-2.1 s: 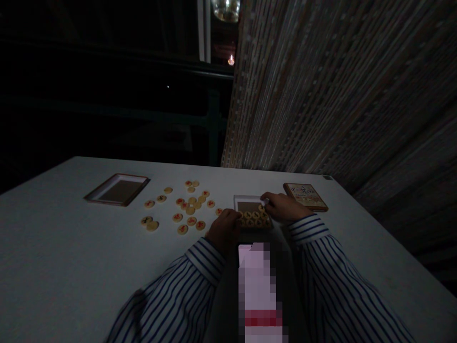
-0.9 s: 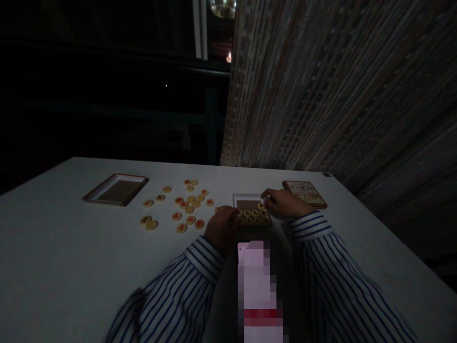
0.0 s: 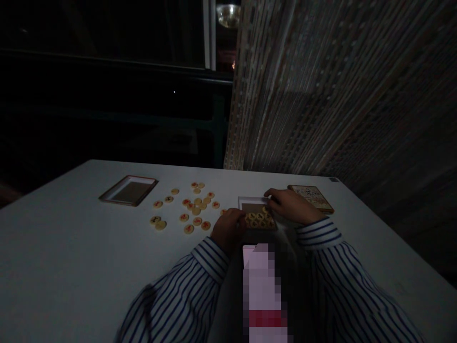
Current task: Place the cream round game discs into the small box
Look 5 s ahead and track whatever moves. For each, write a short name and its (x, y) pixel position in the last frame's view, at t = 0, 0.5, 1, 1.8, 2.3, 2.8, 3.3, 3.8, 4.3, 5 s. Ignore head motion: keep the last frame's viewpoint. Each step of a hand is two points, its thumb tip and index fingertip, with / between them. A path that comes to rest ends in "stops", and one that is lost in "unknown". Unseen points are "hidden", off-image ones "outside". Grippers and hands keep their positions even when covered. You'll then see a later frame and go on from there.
left hand: (242, 218)/(247, 215) (238, 213)/(243, 207) (216, 197)/(219, 193) (177, 187)/(179, 185) (175, 193)/(179, 187) (176, 195)/(180, 188) (182, 198)/(186, 191) (182, 198)/(187, 191) (184, 198)/(189, 191) (197, 202)/(197, 193)
right hand: (269, 200)/(265, 197) (270, 198)/(264, 193) (272, 192)/(265, 183) (259, 194)/(254, 186) (225, 201)/(222, 196) (206, 209)/(201, 208) (204, 209)/(203, 208) (202, 210)/(201, 208) (197, 203)/(196, 199) (198, 196)/(197, 192)

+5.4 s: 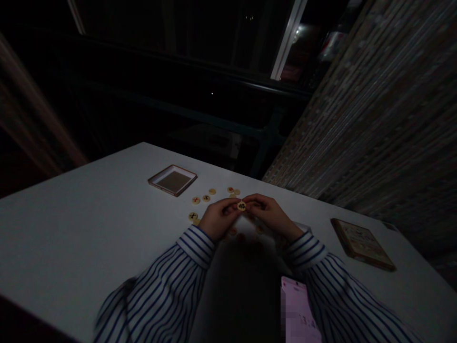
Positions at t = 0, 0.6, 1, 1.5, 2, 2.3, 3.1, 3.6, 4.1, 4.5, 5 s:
cream disc with dark character: (241, 206) (239, 201) (234, 199) (228, 199) stops
cream disc with dark character: hidden hidden hidden hidden hidden (233, 207) (234, 195) (233, 199) (234, 198) (233, 199) (237, 204)
left hand: (242, 211)/(242, 202) (232, 202)/(233, 197) (214, 194)/(217, 190) (212, 194)/(216, 190) (213, 194)/(216, 191) (214, 195)/(217, 191) (223, 200)/(226, 194) (232, 205)/(231, 196) (234, 203)/(234, 197) (237, 205)/(234, 196) (241, 210)/(236, 201)
right hand: (246, 207)/(242, 202) (240, 207)/(237, 199) (234, 202)/(234, 199) (228, 202)/(227, 199) (234, 206)/(230, 202) (235, 211)/(230, 206) (236, 198)/(232, 194) (236, 197)/(231, 194) (238, 197)/(234, 195) (238, 200)/(235, 197) (253, 203)/(248, 202)

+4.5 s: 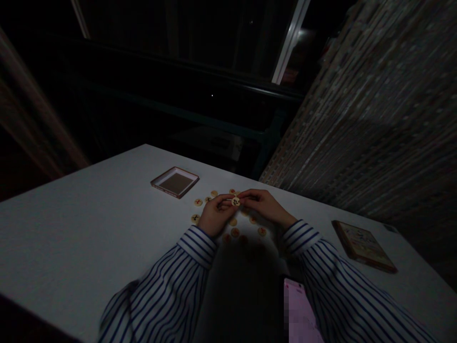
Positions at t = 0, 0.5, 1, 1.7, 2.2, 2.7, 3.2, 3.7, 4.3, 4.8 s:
cream disc with dark character: (236, 201) (239, 206) (242, 211) (244, 214) (255, 216) (283, 203) (304, 210) (306, 219) (307, 222) (307, 224)
left hand: (239, 207)/(236, 198) (244, 212)/(238, 203) (248, 216)/(241, 208) (249, 220)/(242, 210) (262, 223)/(254, 214) (291, 209)/(282, 199) (311, 210)/(304, 203) (309, 219)/(308, 216) (306, 220)/(306, 219) (294, 218)/(293, 212)
right hand: (240, 202)/(237, 199) (255, 205)/(251, 204) (279, 211)/(272, 208) (306, 217)/(295, 211) (317, 221)/(303, 212) (323, 222)/(310, 212) (324, 220)/(312, 213) (317, 225)/(304, 216) (308, 227)/(304, 219) (309, 229)/(305, 223)

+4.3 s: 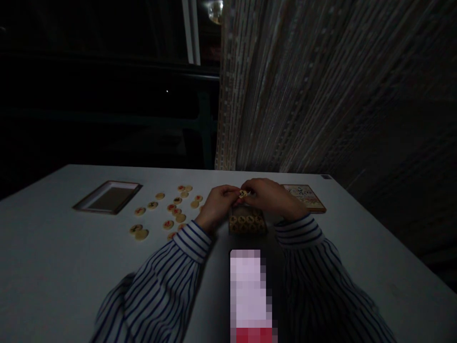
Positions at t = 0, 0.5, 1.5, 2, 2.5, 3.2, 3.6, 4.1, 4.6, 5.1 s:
cream disc with dark character: (243, 194) (246, 197) (248, 209) stops
left hand: (241, 194)/(243, 192) (235, 195)/(235, 190) (229, 194)/(229, 192) (229, 194)/(229, 192) (229, 195)/(229, 193) (229, 195)/(229, 193) (228, 195)/(229, 193) (228, 194)/(227, 192) (219, 184)/(219, 182) (205, 179)/(205, 177)
right hand: (242, 199)/(242, 193) (247, 201)/(247, 196) (251, 211)/(250, 209) (252, 209)/(249, 208) (252, 211)/(249, 209) (253, 211)/(249, 209) (259, 207)/(255, 207) (258, 207)/(255, 208) (251, 188)/(250, 189) (255, 182)/(251, 185)

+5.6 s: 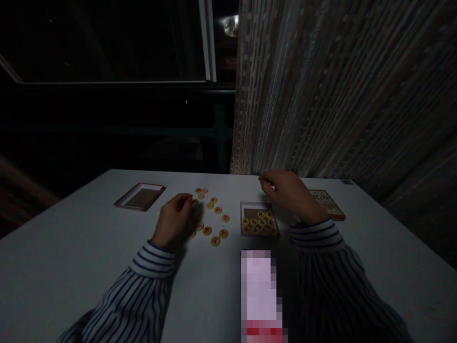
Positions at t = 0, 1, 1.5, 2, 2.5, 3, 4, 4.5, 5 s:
cream disc with dark character: (197, 217) (197, 217) (197, 217) (197, 217) (195, 215) (192, 210) (190, 206) (195, 210) (197, 213)
left hand: (193, 199)/(194, 197) (179, 207)/(182, 204) (171, 205)/(174, 202) (172, 208)/(177, 201) (172, 208)/(177, 202) (174, 206)/(180, 200) (191, 211)/(191, 202) (187, 210)/(189, 200) (182, 208)/(182, 199)
right hand: (263, 182)/(259, 182) (250, 192)/(248, 192) (218, 208)/(220, 208) (192, 220)/(197, 217) (196, 219)/(198, 216) (194, 210)/(196, 210) (191, 203)/(192, 202) (198, 209)/(195, 207) (201, 214)/(198, 214)

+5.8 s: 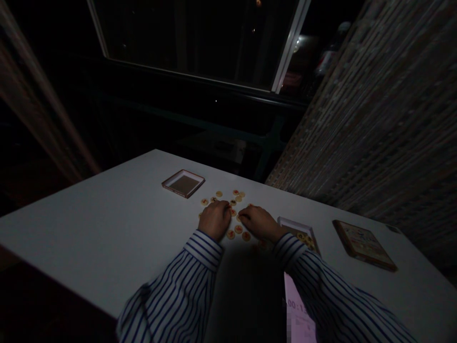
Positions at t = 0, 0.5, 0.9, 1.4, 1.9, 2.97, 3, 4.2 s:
cream disc with red character: hidden (247, 211) (246, 210) (247, 204) (250, 202) (272, 190) (271, 190) hidden
left hand: (229, 209)/(230, 206) (229, 209)/(231, 206) (231, 211)/(233, 208) (231, 211)/(233, 208) (232, 210)/(233, 208) (232, 211)/(233, 208) (232, 211)/(233, 208) (200, 189)/(205, 184)
right hand: (241, 217)/(239, 220) (253, 211)/(249, 208) (249, 212)/(244, 211) (246, 206)/(244, 202) (251, 201)/(247, 197) (270, 193)/(269, 188) (269, 193)/(268, 189) (244, 211)/(243, 210)

